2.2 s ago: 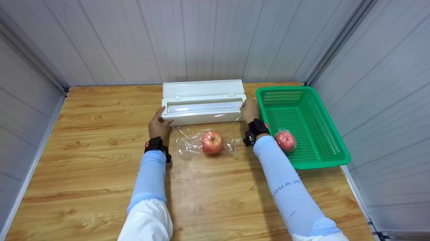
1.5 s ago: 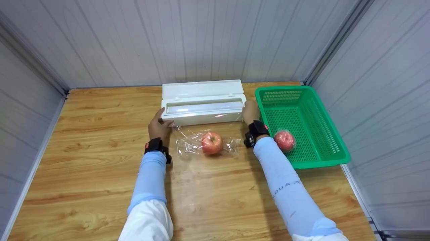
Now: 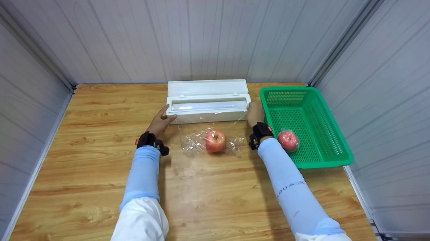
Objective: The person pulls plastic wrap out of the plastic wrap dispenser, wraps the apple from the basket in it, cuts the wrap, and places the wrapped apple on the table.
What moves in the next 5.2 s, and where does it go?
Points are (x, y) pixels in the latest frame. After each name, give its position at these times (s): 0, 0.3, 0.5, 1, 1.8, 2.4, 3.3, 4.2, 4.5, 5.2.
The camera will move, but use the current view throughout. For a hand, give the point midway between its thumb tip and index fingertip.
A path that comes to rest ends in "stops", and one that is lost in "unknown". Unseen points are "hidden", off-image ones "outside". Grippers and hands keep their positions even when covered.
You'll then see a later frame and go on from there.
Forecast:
red apple: (215, 141) (215, 141) (215, 141) (215, 141) (215, 141) (216, 142) (216, 156) (217, 166) (216, 164) (216, 161)
sheet of clear plastic wrap: (211, 139) (211, 139) (211, 139) (211, 139) (211, 138) (211, 137) (212, 144) (213, 155) stops
left hand: (169, 109) (163, 108) (161, 108) (192, 126) (211, 140) (212, 141) (211, 155) (211, 163) (211, 162) (210, 159)
right hand: (246, 108) (247, 108) (246, 106) (230, 122) (216, 140) (215, 142) (216, 155) (217, 165) (218, 161) (218, 157)

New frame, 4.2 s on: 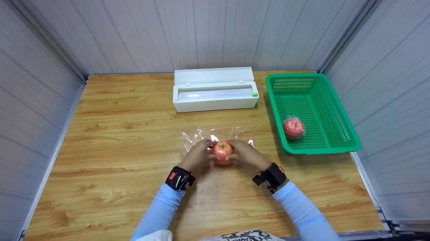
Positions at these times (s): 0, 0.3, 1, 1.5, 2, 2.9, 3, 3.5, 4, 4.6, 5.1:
red apple: (222, 152) (222, 151) (221, 148) (220, 146) (221, 143) (223, 137) (223, 136) (220, 132) (219, 131) (220, 132) (227, 133)
sheet of clear plastic wrap: (218, 141) (218, 141) (216, 140) (215, 140) (218, 138) (221, 137) (221, 137) (219, 132) (219, 131) (215, 132) (215, 134)
left hand: (216, 149) (216, 148) (215, 145) (215, 144) (217, 134) (217, 132) (219, 131) (216, 124) (215, 121) (198, 113) (181, 125)
right hand: (222, 151) (223, 147) (223, 144) (223, 147) (222, 142) (221, 132) (222, 128) (220, 128) (218, 129) (217, 131) (226, 132)

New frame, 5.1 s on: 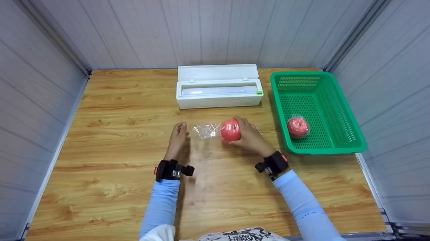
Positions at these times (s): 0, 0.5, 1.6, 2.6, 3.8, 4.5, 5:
red apple: (230, 131) (237, 136) (232, 141) (225, 142) (226, 143) (219, 140) (219, 141)
sheet of clear plastic wrap: (218, 131) (223, 136) (221, 140) (221, 142) (228, 143) (236, 138) (236, 137)
left hand: (184, 122) (196, 122) (195, 125) (206, 128) (221, 131) (216, 131) (215, 132)
right hand: (229, 129) (236, 136) (229, 140) (222, 141) (225, 142) (258, 127) (249, 138)

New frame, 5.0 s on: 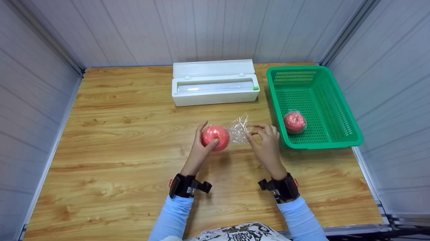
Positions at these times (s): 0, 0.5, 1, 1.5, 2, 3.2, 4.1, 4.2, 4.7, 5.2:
red apple: (216, 138) (218, 140) (220, 142) (226, 144) (225, 144) (225, 138) (247, 141) (251, 140) (276, 137) (305, 128)
sheet of clear plastic wrap: (232, 134) (233, 136) (234, 137) (231, 140) (230, 140) (226, 136) (247, 139) (251, 139) (276, 136) (305, 127)
left hand: (211, 129) (213, 131) (215, 132) (220, 136) (219, 135) (217, 130) (241, 132) (245, 133) (271, 130) (297, 121)
right hand: (246, 134) (254, 126) (253, 124) (243, 125) (239, 127) (229, 132) (246, 135) (251, 135) (278, 134) (308, 122)

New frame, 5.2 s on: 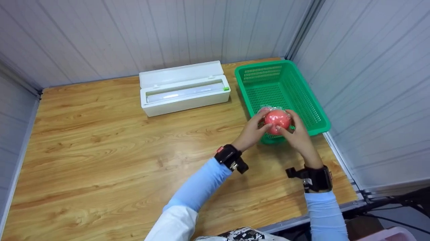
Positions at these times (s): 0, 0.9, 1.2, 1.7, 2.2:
red apple: (277, 122) (291, 122) stops
sheet of clear plastic wrap: (277, 120) (291, 121) stops
left hand: (269, 116) (286, 117) (286, 121) (289, 125) (293, 122)
right hand: (279, 116) (292, 116) (290, 118) (290, 124) (290, 119)

